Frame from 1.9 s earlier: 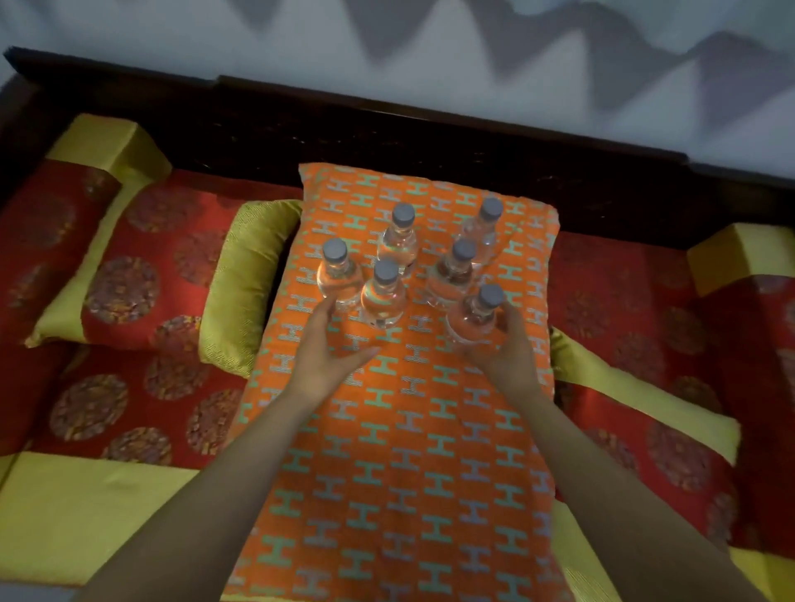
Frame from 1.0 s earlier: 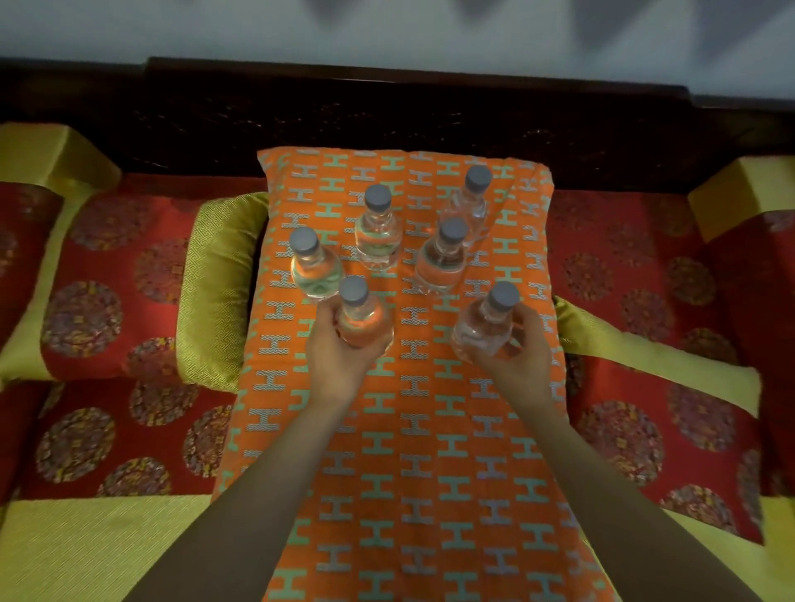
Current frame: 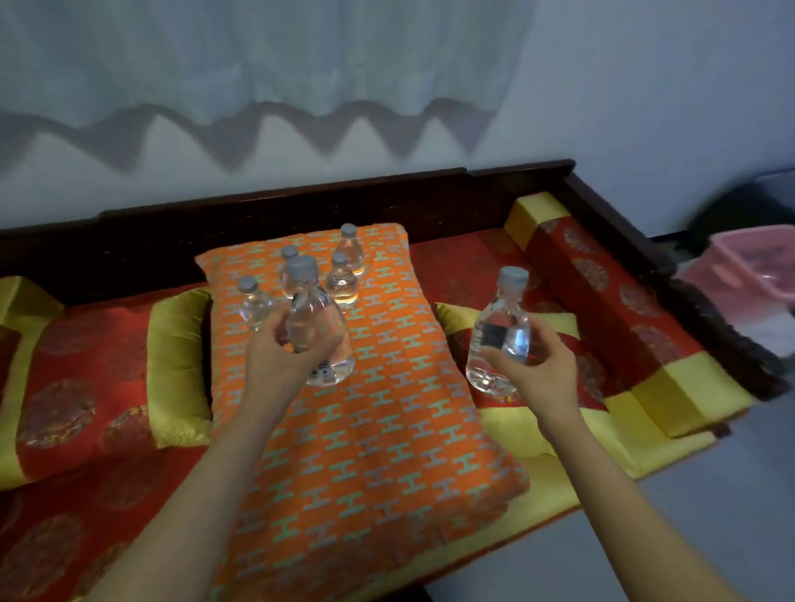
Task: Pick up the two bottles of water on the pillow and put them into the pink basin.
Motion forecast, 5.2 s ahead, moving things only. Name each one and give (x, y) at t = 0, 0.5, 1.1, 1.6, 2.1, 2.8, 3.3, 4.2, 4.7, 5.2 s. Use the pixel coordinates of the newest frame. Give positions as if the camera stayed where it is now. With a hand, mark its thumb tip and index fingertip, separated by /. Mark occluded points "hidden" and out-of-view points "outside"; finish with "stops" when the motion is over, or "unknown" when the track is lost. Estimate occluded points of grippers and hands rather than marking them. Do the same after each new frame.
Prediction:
small clear water bottle with grey cap: (317, 325) (555, 346) outside outside outside outside outside (741, 285) (733, 292) (745, 285)
small clear water bottle with grey cap: (501, 335) outside outside outside outside outside outside (751, 289) (743, 295) (758, 285)
left hand: (340, 339)/(318, 318) (573, 370)/(559, 331) outside outside outside outside outside (758, 283)/(738, 276) (749, 290)/(728, 279) (761, 284)/(749, 270)
right hand: (482, 353)/(502, 319) (779, 434)/outside outside outside outside outside outside (775, 289)/(759, 274) (766, 295)/(748, 279) (780, 278)/(765, 270)

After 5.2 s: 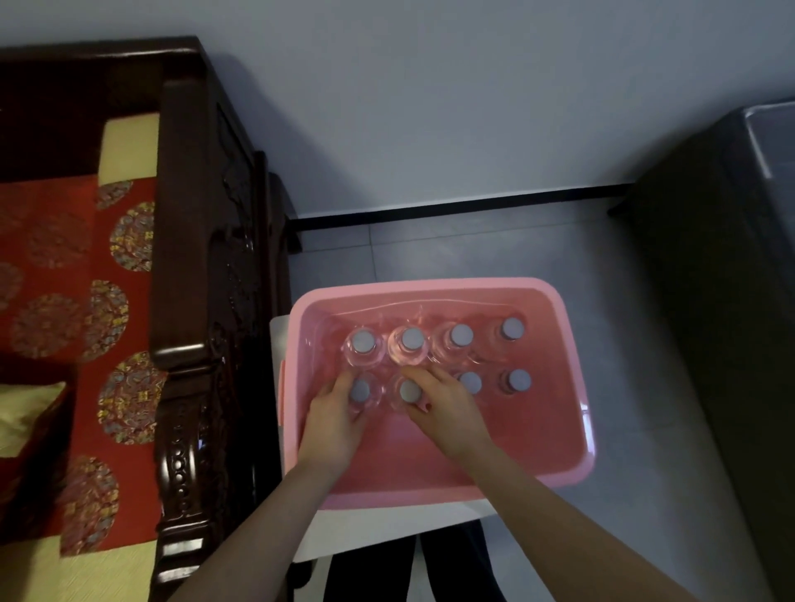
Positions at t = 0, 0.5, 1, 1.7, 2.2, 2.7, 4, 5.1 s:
small clear water bottle with grey cap: (361, 392) (371, 388) (381, 397) (381, 397) hidden hidden hidden hidden
small clear water bottle with grey cap: (407, 390) (416, 386) (425, 393) (425, 393) hidden hidden hidden hidden
left hand: (365, 407)/(363, 369) (375, 398)/(381, 373) (385, 381)/(376, 341) unknown
right hand: (408, 404)/(400, 374) (423, 398)/(411, 377) (473, 362)/(471, 332) (394, 333)/outside unknown

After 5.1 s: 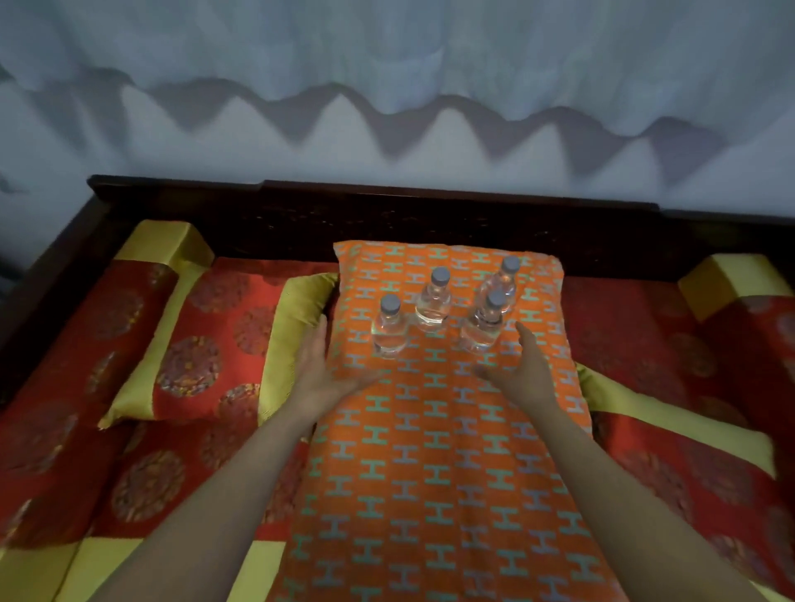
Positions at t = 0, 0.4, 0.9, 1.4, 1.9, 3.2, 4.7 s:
small clear water bottle with grey cap: (390, 326) (390, 326) (383, 331) (363, 373) (375, 489) outside outside
small clear water bottle with grey cap: (484, 321) (484, 321) (487, 328) (513, 382) (642, 525) hidden outside
left hand: (383, 374)/(324, 316) (409, 349)/(370, 295) (398, 350)/(380, 322) (389, 399)/(373, 372) (406, 548)/(386, 497) unknown
right hand: (470, 367)/(516, 324) (460, 336)/(488, 302) (466, 334)/(490, 310) (496, 398)/(518, 363) (630, 589)/(669, 542) unknown

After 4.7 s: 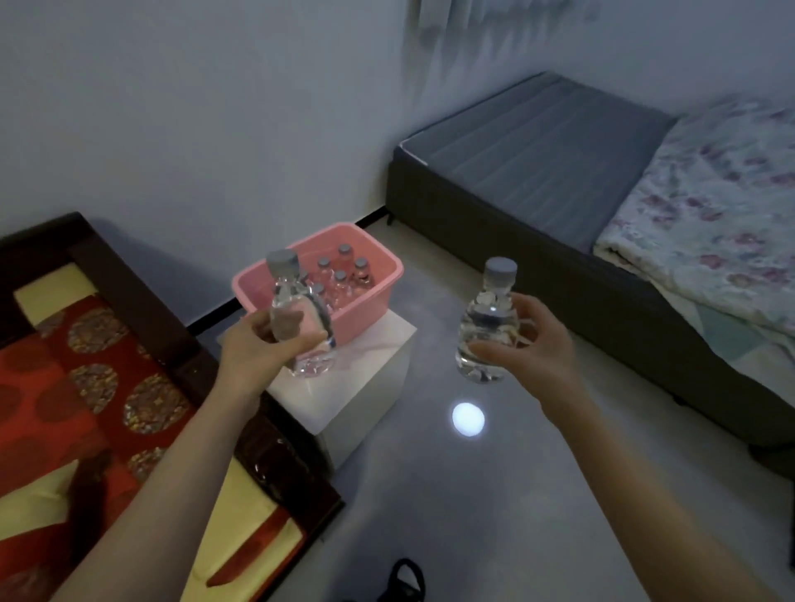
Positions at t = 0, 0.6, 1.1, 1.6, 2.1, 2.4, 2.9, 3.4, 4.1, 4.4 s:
small clear water bottle with grey cap: (301, 317) (316, 263) (325, 260) (326, 286) (346, 308) (345, 314) (345, 323) (342, 311) (348, 297) (348, 300)
small clear water bottle with grey cap: (489, 323) (420, 224) (386, 227) (365, 263) (364, 289) (364, 290) (363, 289) stops
left hand: (322, 340)/(302, 312) (337, 275)/(311, 260) (343, 271)/(318, 257) (343, 297)/(318, 281) (339, 321)/(335, 293) (336, 324)/(341, 299) (335, 329)/(342, 305) (340, 316)/(340, 300) (350, 298)/(352, 286) (350, 300)/(347, 288)
right hand: (468, 351)/(493, 301) (410, 243)/(419, 210) (385, 245)/(384, 217) (360, 275)/(358, 257) (376, 293)/(356, 287) (372, 288)/(366, 288) (372, 289)/(364, 288) (370, 287)/(355, 285) (375, 278)/(370, 282) (373, 281)/(364, 282)

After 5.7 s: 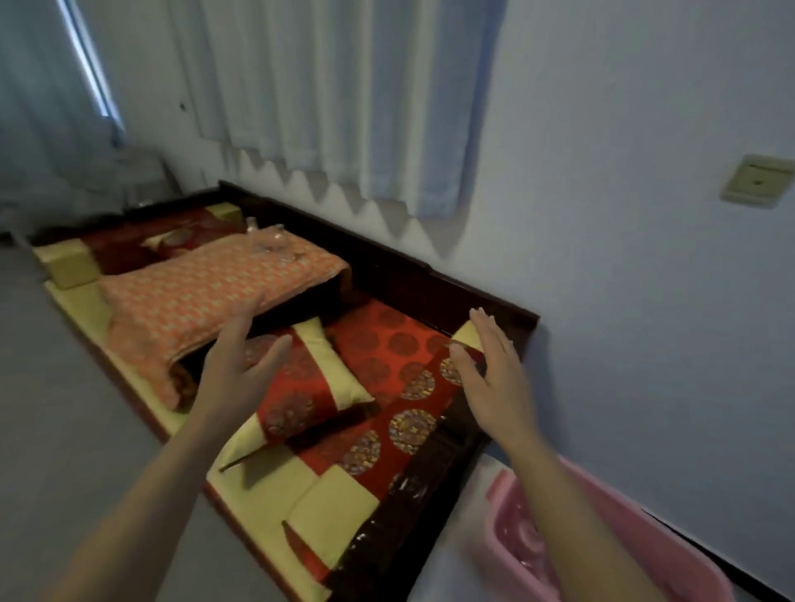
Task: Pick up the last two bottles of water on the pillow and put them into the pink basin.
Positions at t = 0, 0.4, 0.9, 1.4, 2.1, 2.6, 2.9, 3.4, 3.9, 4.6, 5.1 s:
small clear water bottle with grey cap: (253, 236) (253, 236) (253, 236) (253, 236) (253, 236) (253, 236) (253, 236) (244, 243) (233, 235) (171, 225) (158, 261)
small clear water bottle with grey cap: (282, 245) (282, 245) (282, 245) (282, 245) (282, 245) (282, 245) (282, 245) (274, 252) (267, 248) (211, 250) (142, 305)
left hand: (293, 332)/(264, 282) outside outside outside (30, 210)/(37, 198) (130, 209)/(138, 198) (191, 216)/(202, 207) (234, 234)/(243, 228) (226, 218)/(234, 220) (165, 200)/(168, 200) (151, 233)/(153, 234)
right hand: (454, 341)/(472, 304) (171, 368)/(199, 328) (100, 334)/(128, 302) (73, 267)/(103, 250) (127, 228)/(152, 217) (183, 221)/(206, 216) (220, 228)/(247, 227) (258, 231)/(273, 234) (255, 228)/(262, 229) (196, 222)/(200, 225) (127, 265)/(114, 284)

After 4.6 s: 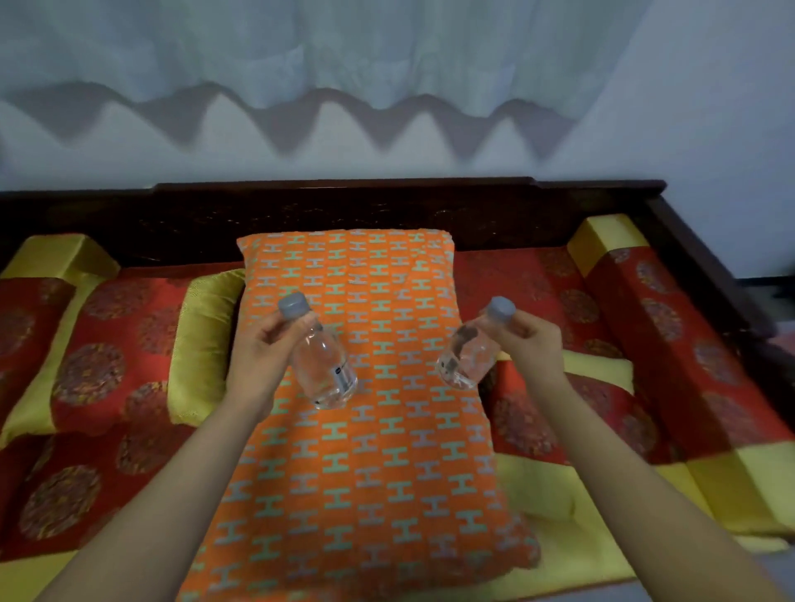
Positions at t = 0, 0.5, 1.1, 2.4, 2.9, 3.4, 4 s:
small clear water bottle with grey cap: (318, 355) (488, 449) outside outside outside outside outside
small clear water bottle with grey cap: (475, 345) (733, 549) outside outside outside outside outside
left hand: (313, 317)/(315, 314) (507, 416)/(505, 413) outside outside outside outside outside
right hand: (480, 321)/(482, 320) (782, 529)/outside outside outside outside outside outside

